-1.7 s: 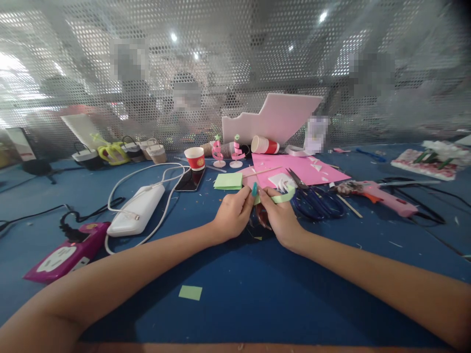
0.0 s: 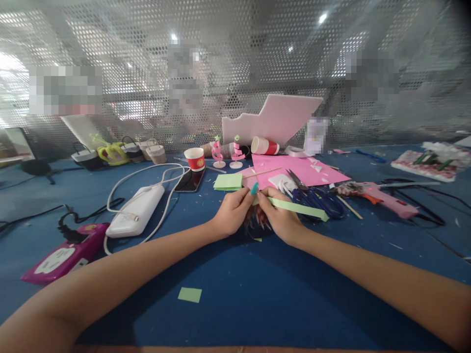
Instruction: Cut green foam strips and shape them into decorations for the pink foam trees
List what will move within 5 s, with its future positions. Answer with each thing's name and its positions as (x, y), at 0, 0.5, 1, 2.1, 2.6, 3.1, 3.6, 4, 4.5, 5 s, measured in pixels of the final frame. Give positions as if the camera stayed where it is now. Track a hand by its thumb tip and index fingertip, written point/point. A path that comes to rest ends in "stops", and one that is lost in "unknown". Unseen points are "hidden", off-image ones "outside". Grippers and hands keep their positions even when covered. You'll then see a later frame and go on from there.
long light green strip: (291, 207) (293, 208) (302, 204) (280, 201) (269, 217) (245, 235) (246, 242) (248, 243) (246, 243) (244, 242)
left hand: (256, 191)/(250, 207) (254, 194)/(247, 207) (251, 191)/(244, 205) (253, 193)/(246, 206) (245, 190)/(252, 199) (258, 198)/(258, 191) (255, 191)/(251, 199) (252, 191)/(245, 204) (247, 194)/(244, 205) (253, 193)/(245, 204)

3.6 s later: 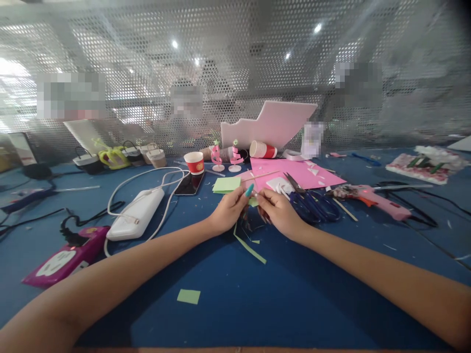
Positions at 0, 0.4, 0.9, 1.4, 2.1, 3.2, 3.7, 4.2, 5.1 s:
long light green strip: (244, 244) (246, 245) (244, 246) (242, 244) (242, 244) (245, 240) (249, 236) (252, 231) (239, 200)
right hand: (254, 194)/(262, 208) (260, 190)/(258, 206) (251, 202)/(257, 211) (253, 204)/(255, 213) (253, 203)/(256, 211) (257, 193)/(258, 204) (255, 194)/(256, 205) (250, 195)/(253, 207) (250, 198)/(251, 210)

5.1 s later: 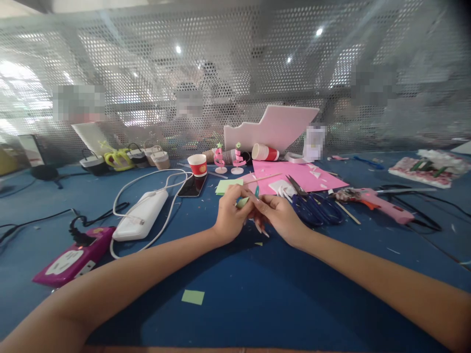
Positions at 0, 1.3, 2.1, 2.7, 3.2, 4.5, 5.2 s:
long light green strip: (243, 202) (252, 203) (256, 207) (256, 204) (255, 205) (246, 243) (257, 205)
left hand: (252, 199)/(249, 204) (249, 195)/(243, 183) (254, 196)/(252, 211) (253, 196)/(246, 209) (254, 194)/(247, 209) (255, 202)/(254, 208) (255, 198)/(250, 210)
right hand: (254, 200)/(254, 212) (255, 199)/(255, 211) (254, 207)/(257, 216) (262, 194)/(259, 209) (259, 200)/(259, 207) stops

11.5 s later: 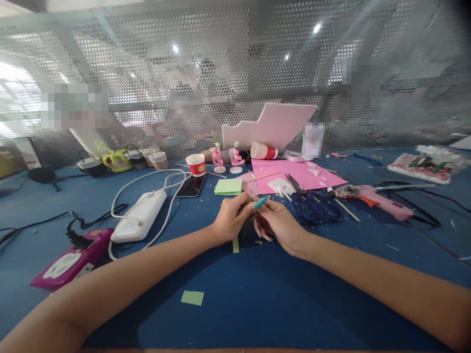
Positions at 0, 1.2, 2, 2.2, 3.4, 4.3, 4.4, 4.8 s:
long light green strip: (235, 243) (259, 197) (259, 198) (258, 200) (259, 209) (257, 204) stops
left hand: (258, 204)/(250, 213) (258, 201)/(251, 207) (261, 206)/(252, 216) (263, 207)/(253, 217) (268, 218)/(256, 229) (262, 205)/(255, 217) stops
right hand: (253, 200)/(256, 215) (262, 194)/(263, 205) (263, 194)/(265, 206) (260, 192)/(264, 206) (257, 203)/(263, 219) (259, 192)/(259, 210) stops

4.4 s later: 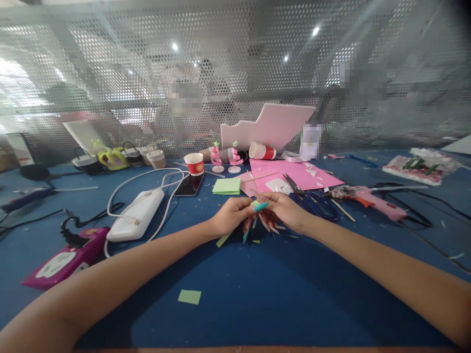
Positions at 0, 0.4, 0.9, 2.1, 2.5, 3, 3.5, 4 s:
long light green strip: (255, 204) (256, 204) (256, 206) (260, 209) (259, 208) (258, 203) (258, 204) (235, 186)
left hand: (262, 207)/(254, 218) (261, 206)/(254, 218) (260, 207)/(253, 222) (260, 206)/(257, 215) (257, 203)/(250, 213) (252, 196)/(248, 207) (256, 194)/(253, 205) (236, 178)/(233, 188)
right hand: (255, 195)/(257, 210) (258, 194)/(259, 209) (262, 203)/(263, 211) (257, 201)/(264, 211) (256, 199)/(264, 212) (260, 193)/(264, 210) (260, 193)/(263, 211) (235, 177)/(238, 188)

